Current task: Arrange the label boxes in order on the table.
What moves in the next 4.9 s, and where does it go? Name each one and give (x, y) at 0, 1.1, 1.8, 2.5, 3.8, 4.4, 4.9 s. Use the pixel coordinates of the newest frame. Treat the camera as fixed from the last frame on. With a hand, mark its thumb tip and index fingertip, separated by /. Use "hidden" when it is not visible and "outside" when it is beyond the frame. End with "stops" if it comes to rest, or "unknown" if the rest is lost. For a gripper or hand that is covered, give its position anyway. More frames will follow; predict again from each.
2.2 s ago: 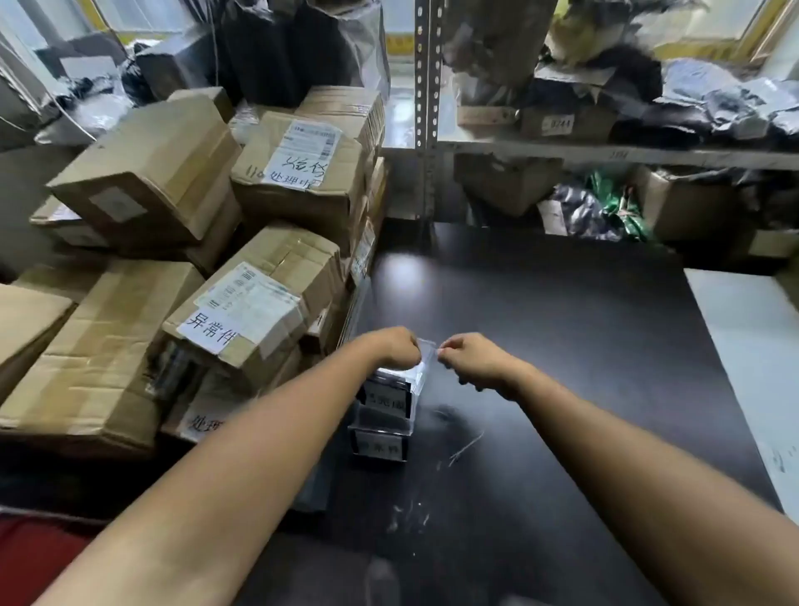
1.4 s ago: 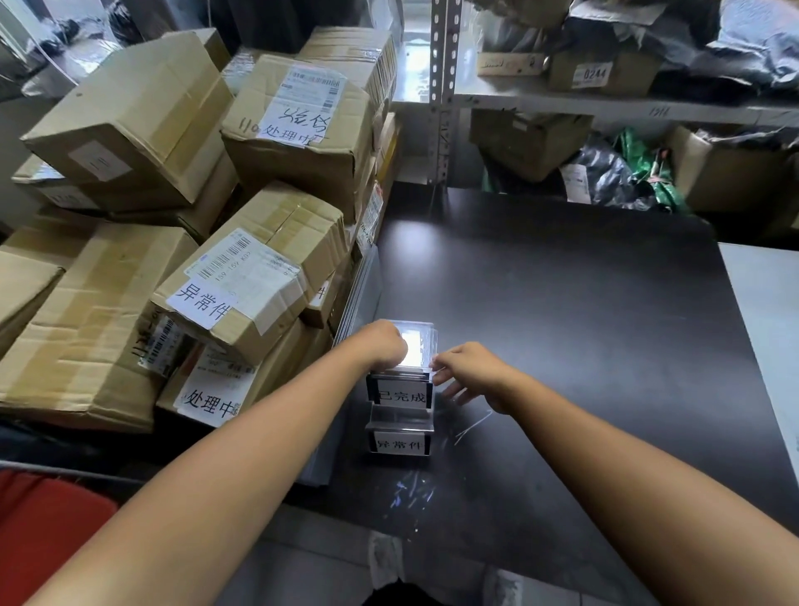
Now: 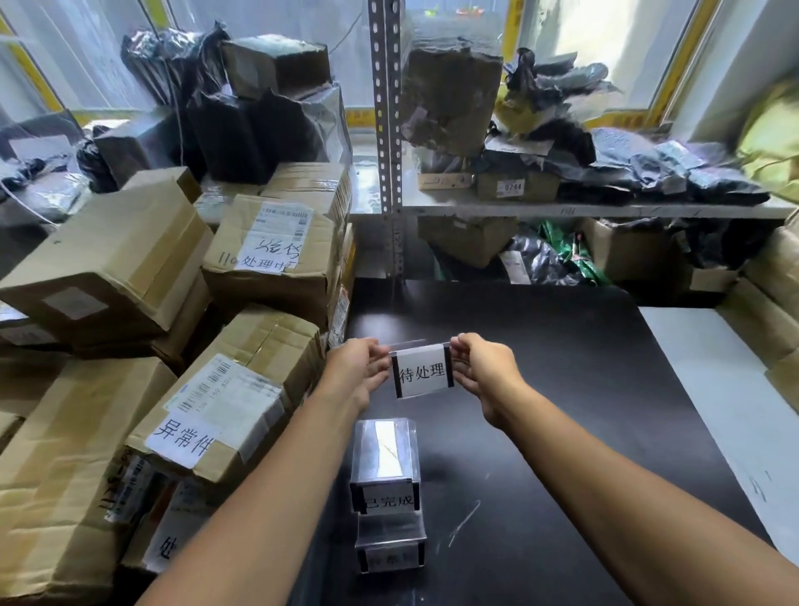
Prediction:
clear label box marked 待处理: (419, 369) (401, 311) (395, 310) stops
clear label box marked 处理中: hidden hidden hidden hidden (392, 467) (394, 464) (410, 444)
left hand: (374, 357)/(382, 344) (378, 294)/(377, 286) (378, 293)/(377, 287) (377, 373)/(380, 372) (361, 509)/(363, 479) (358, 481)/(379, 488) (379, 441)/(399, 436)
right hand: (458, 342)/(444, 349) (425, 296)/(412, 303) (426, 298)/(422, 301) (460, 349)/(450, 353) (429, 470)/(422, 487) (430, 472)/(420, 475) (442, 441)/(435, 433)

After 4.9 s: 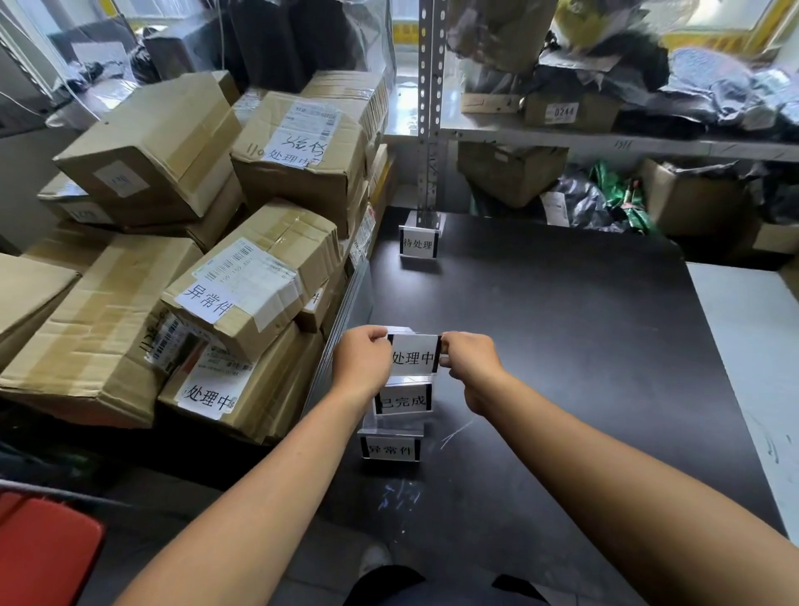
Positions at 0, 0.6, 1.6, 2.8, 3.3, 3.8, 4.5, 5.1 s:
clear label box marked 处理中: (413, 352) (461, 271) (494, 242) stops
clear label box marked 已完成: (403, 396) (403, 396) (403, 396) (403, 396) (403, 396) (403, 396) (404, 386) (431, 338)
left hand: (382, 341)/(402, 341) (408, 227)/(435, 250) (453, 213)/(477, 229) (456, 219)/(456, 225) (413, 278)/(411, 283) (392, 364)/(389, 377) (358, 360)/(375, 376) (378, 306)/(404, 315)
right hand: (441, 348)/(436, 341) (518, 234)/(489, 255) (537, 219)/(516, 229) (517, 236)/(512, 236) (492, 277)/(485, 276) (443, 358)/(435, 360) (449, 362)/(433, 383) (491, 305)/(463, 322)

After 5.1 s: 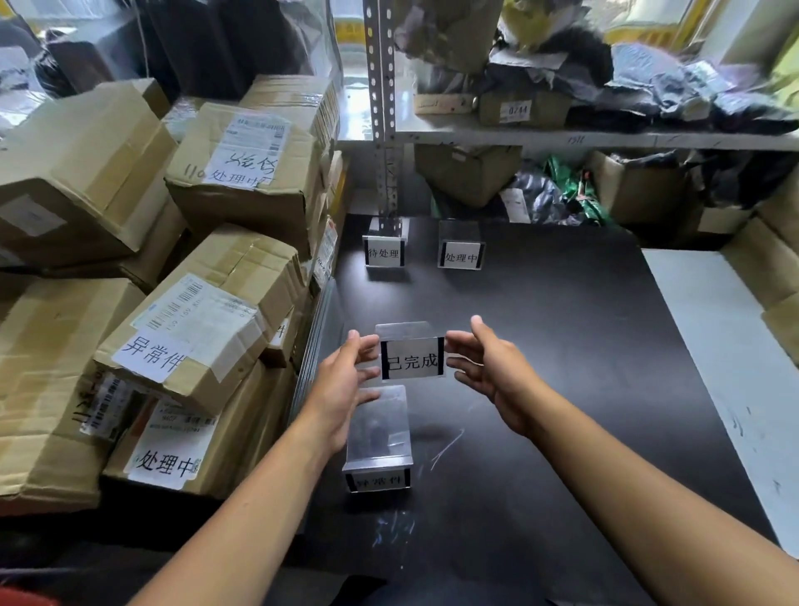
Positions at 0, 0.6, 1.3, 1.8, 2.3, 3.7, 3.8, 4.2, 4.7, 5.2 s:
clear label box marked 已完成: (411, 354) (535, 308) (547, 251) stops
clear label box marked 异常件: (378, 456) (378, 456) hidden hidden hidden (382, 455) (380, 459) (378, 458) (421, 406) (564, 361)
left hand: (354, 332)/(383, 338) (505, 269)/(526, 282) (536, 218)/(540, 232) (531, 230)/(536, 240) (494, 260)/(484, 257) (343, 470)/(351, 463) (337, 476)/(351, 486) (321, 473)/(347, 469) (343, 403)/(381, 396) (520, 336)/(540, 343)
right hand: (472, 318)/(445, 338) (618, 282)/(582, 291) (602, 226)/(582, 233) (595, 232)/(579, 240) (592, 241)/(590, 250) (431, 445)/(414, 470) (429, 448)/(411, 473) (431, 443)/(409, 460) (498, 383)/(458, 394) (657, 347)/(620, 345)

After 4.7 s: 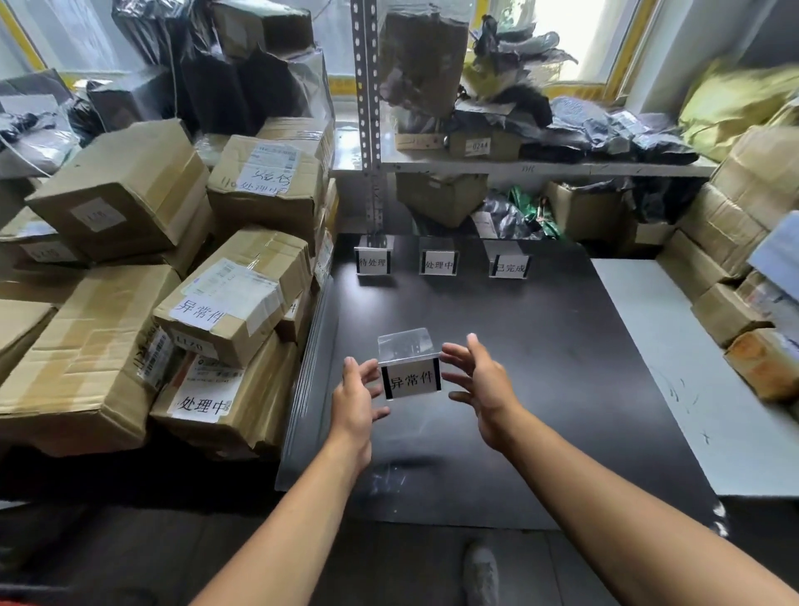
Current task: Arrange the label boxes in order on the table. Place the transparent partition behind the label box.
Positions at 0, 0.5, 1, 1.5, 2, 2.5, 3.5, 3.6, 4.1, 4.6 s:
clear label box marked 异常件: (409, 370) (523, 332) (595, 271) (579, 266) (573, 266) stops
left hand: (347, 357)/(377, 358) (486, 307)/(503, 316) (576, 243)/(586, 257) (561, 240)/(569, 251) (558, 242)/(563, 252) (552, 253)/(562, 262) (509, 276)/(520, 287) (508, 278)/(516, 291) (420, 280)/(412, 284) (336, 358)/(333, 334)
right hand: (469, 337)/(439, 350) (589, 311)/(562, 311) (656, 253)/(637, 255) (617, 250)/(605, 253) (604, 248)/(595, 257) (610, 247)/(596, 253) (609, 243)/(596, 252) (609, 240)/(599, 248) (525, 243)/(521, 248) (388, 325)/(385, 331)

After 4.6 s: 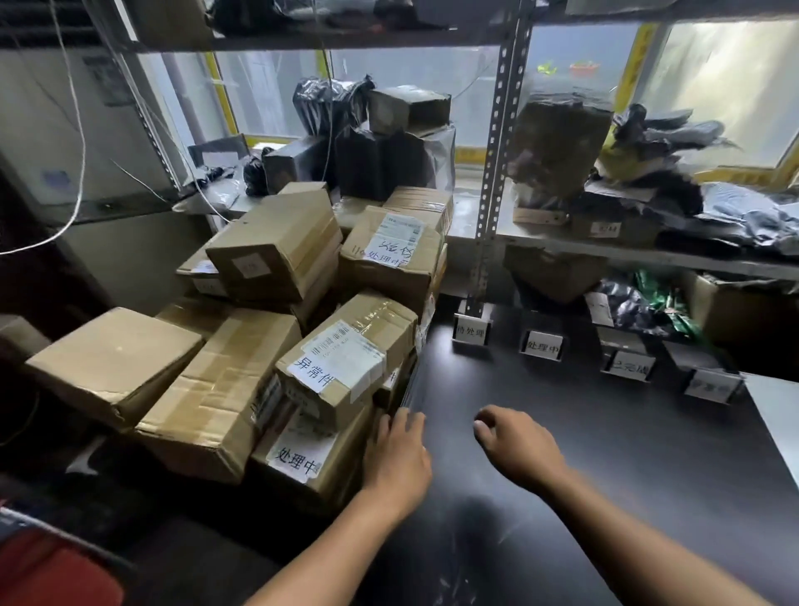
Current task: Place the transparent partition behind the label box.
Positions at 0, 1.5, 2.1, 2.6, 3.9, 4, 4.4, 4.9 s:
transparent plastic partition: hidden (401, 421) (408, 395) (474, 370) (509, 356) stops
left hand: (419, 441)/(419, 411) (370, 464)/(378, 494) (397, 433)/(402, 406) (486, 444)/(475, 382) (525, 377)/(521, 351) (523, 372)/(519, 349) (526, 369)/(519, 351) (513, 347)/(506, 342)
right hand: (479, 418)/(474, 421) (394, 429)/(395, 423) (427, 359)/(417, 362) (492, 322)/(472, 332) (522, 320)/(516, 321) (521, 319)/(516, 319) (523, 321)/(517, 320) (531, 326)/(523, 324)

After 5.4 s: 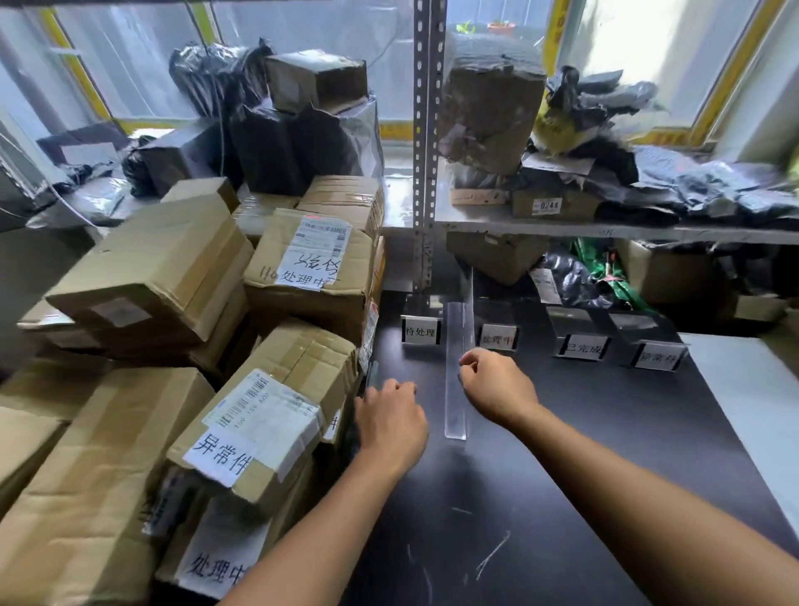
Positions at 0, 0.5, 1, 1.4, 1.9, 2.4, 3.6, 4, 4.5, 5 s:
transparent plastic partition: hidden (345, 455) (349, 488) (341, 485) (326, 513) (324, 536) (366, 548) (363, 573) outside (328, 590)
transparent plastic partition: hidden hidden (361, 435) (352, 434) (341, 448) (338, 461) (384, 441) (384, 451) (374, 504) (346, 481)
left hand: (411, 397)/(411, 380) (362, 506)/(362, 440) (356, 511)/(365, 488) (334, 524)/(351, 488) (341, 587)/(334, 516) (341, 594)/(332, 548) (387, 597)/(380, 548) outside/(369, 601) outside/(357, 587) outside/(363, 560)
right hand: (468, 363)/(458, 366) (395, 449)/(391, 446) (363, 456)/(362, 456) (358, 453)/(362, 444) (342, 477)/(353, 464) (340, 488)/(354, 470) (381, 474)/(386, 471) (388, 479)/(384, 489) (384, 473)/(376, 473) (363, 428)/(359, 437)

